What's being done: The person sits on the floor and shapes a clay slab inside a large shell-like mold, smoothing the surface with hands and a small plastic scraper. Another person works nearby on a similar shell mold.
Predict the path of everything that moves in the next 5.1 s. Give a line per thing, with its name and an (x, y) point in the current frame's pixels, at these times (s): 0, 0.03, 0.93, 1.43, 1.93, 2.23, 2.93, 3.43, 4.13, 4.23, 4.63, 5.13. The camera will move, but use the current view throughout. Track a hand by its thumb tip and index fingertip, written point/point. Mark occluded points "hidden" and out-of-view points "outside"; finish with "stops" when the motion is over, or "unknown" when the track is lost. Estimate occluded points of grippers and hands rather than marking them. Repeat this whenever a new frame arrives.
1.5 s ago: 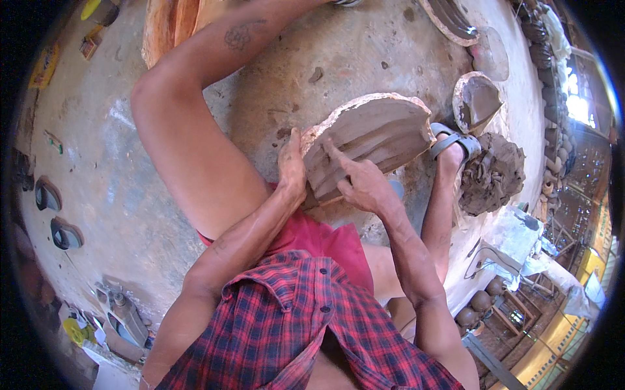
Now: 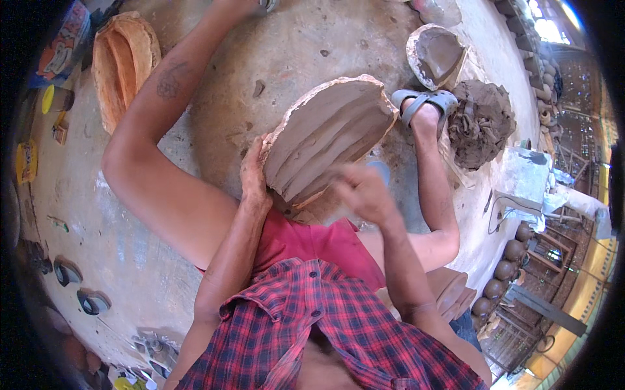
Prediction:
large clay-lined shell mold: (327, 141) (327, 141) (325, 138) (325, 139) (321, 138) (313, 139) (330, 138) (336, 138) (317, 139) (323, 140) (343, 135) (338, 135)
blue plastic scraper: (379, 173) (379, 173) (379, 173) (379, 173) (379, 173) (379, 173) (379, 173) (379, 169) (341, 113) (307, 102) (277, 117) (419, 155)
left hand: (260, 138)/(274, 134) (260, 137)/(275, 134) (262, 144)/(275, 140) (261, 145)/(274, 140) (262, 153)/(271, 152) (279, 181)/(281, 183) (262, 136)/(245, 115) (281, 114)/(269, 95) (272, 121)/(268, 101) (272, 117)/(269, 103) (261, 112)/(261, 91) (205, 91)/(217, 92)
right hand: (335, 185)/(323, 157) (348, 174)/(338, 146) (366, 154)/(369, 149) (326, 179)/(329, 179) (371, 156)/(375, 168) (389, 148)/(379, 165) (517, 143)/(522, 144) (377, 174)/(384, 153) (352, 116)/(352, 103) (315, 106)/(316, 93) (286, 119)/(284, 108) (421, 156)/(426, 149)

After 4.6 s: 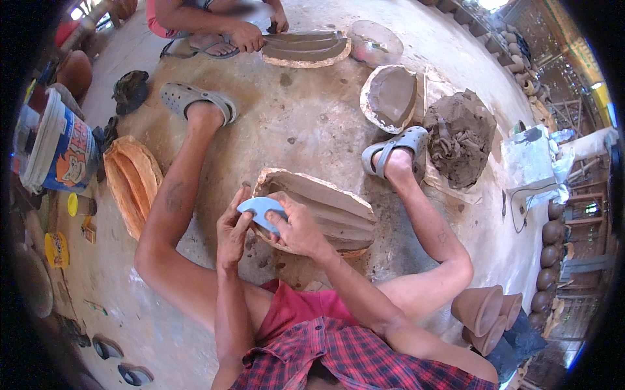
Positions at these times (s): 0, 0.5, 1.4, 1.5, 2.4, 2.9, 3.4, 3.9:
large clay-lined shell mold: (317, 212) (313, 213) (313, 213) (313, 213) (313, 213) (310, 216) (293, 209) (305, 215)
blue plastic scraper: (262, 212) (401, 200) (388, 224) stops
left hand: (249, 210)/(246, 192) (202, 202)/(212, 200) (319, 225)/(327, 236) (320, 228)/(328, 233) (211, 218)/(213, 209) (101, 257)/(98, 233) unknown
right hand: (267, 212)/(265, 203) (403, 201)/(408, 191) (335, 237)/(335, 230) (353, 224)/(352, 223) (416, 179)/(421, 170) (356, 181)/(346, 189) (332, 188)/(330, 193) (344, 209)/(341, 208)

